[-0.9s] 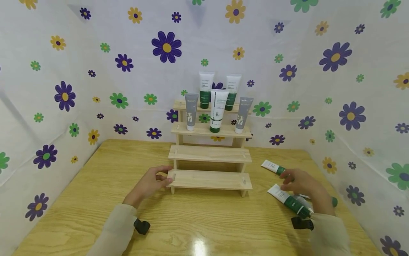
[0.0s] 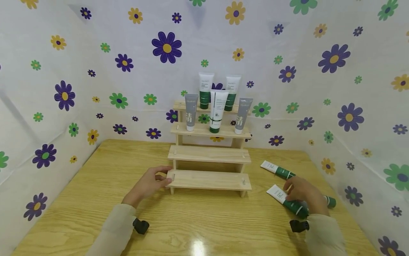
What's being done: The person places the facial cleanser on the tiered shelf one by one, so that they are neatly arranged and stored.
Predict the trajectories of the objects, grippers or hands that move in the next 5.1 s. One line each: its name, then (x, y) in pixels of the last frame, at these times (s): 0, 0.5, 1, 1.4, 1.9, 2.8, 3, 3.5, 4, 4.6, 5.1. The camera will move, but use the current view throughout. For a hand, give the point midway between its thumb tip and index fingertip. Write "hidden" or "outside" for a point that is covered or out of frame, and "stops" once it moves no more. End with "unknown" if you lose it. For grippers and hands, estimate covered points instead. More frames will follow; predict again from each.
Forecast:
short white and green cleanser tube: (288, 201) (285, 199) (281, 198) (280, 192) (277, 185) (269, 167) (264, 160) (248, 147) (232, 143) (220, 143) (216, 143)
right hand: (284, 192) (282, 194) (279, 192) (277, 187) (275, 181) (267, 164) (263, 157) (248, 144) (234, 140) (223, 140) (218, 140)

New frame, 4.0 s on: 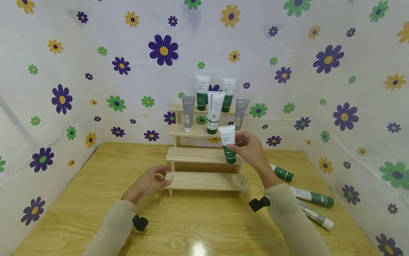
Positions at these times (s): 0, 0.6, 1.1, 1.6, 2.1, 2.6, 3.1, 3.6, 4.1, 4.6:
short white and green cleanser tube: (229, 144) (217, 143) (213, 144) (210, 144) (206, 145) (203, 145) stops
right hand: (231, 141) (220, 141) (216, 141) (214, 141) (210, 142) (207, 142) stops

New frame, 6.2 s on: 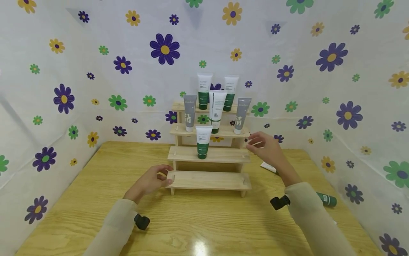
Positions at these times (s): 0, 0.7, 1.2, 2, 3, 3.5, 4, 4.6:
short white and green cleanser tube: (270, 167) (270, 167) (270, 167) (277, 170) (277, 170) (276, 170) (273, 167) (271, 162)
right hand: (248, 142) (272, 154) (279, 161) (280, 166) (280, 169) (279, 170) (277, 169) (274, 166)

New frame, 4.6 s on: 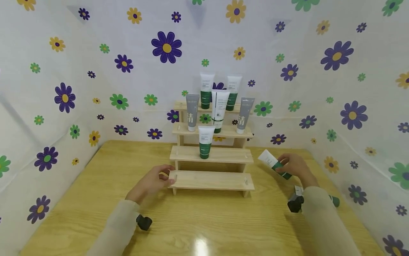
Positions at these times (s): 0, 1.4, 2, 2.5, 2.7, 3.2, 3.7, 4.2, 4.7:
short white and green cleanser tube: (275, 164) (262, 145) (251, 141) (240, 141) (237, 140) (235, 141) (234, 142) stops
right hand: (277, 166) (264, 147) (253, 143) (243, 142) (240, 142) (238, 142) (236, 143) stops

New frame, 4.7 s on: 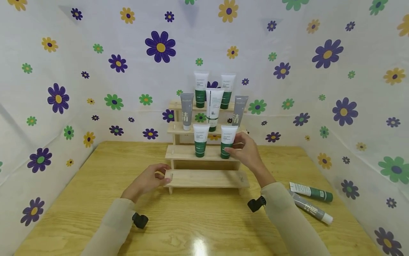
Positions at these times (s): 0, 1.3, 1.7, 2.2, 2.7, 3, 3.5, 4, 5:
right hand: (229, 143) (228, 143) (228, 143) (240, 144) (259, 156) (271, 168) (287, 182) (299, 193) (303, 202)

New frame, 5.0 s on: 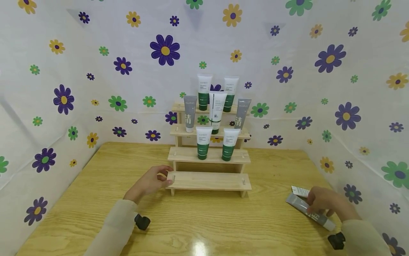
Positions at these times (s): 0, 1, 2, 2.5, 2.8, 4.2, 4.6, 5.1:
gray cleanser tube with white cap: (310, 212) (306, 205) (266, 182) (244, 170) (237, 167) (214, 166) (210, 168) (207, 170)
right hand: (305, 206) (298, 199) (261, 177) (242, 166) (237, 163) (215, 163) (211, 165) (208, 167)

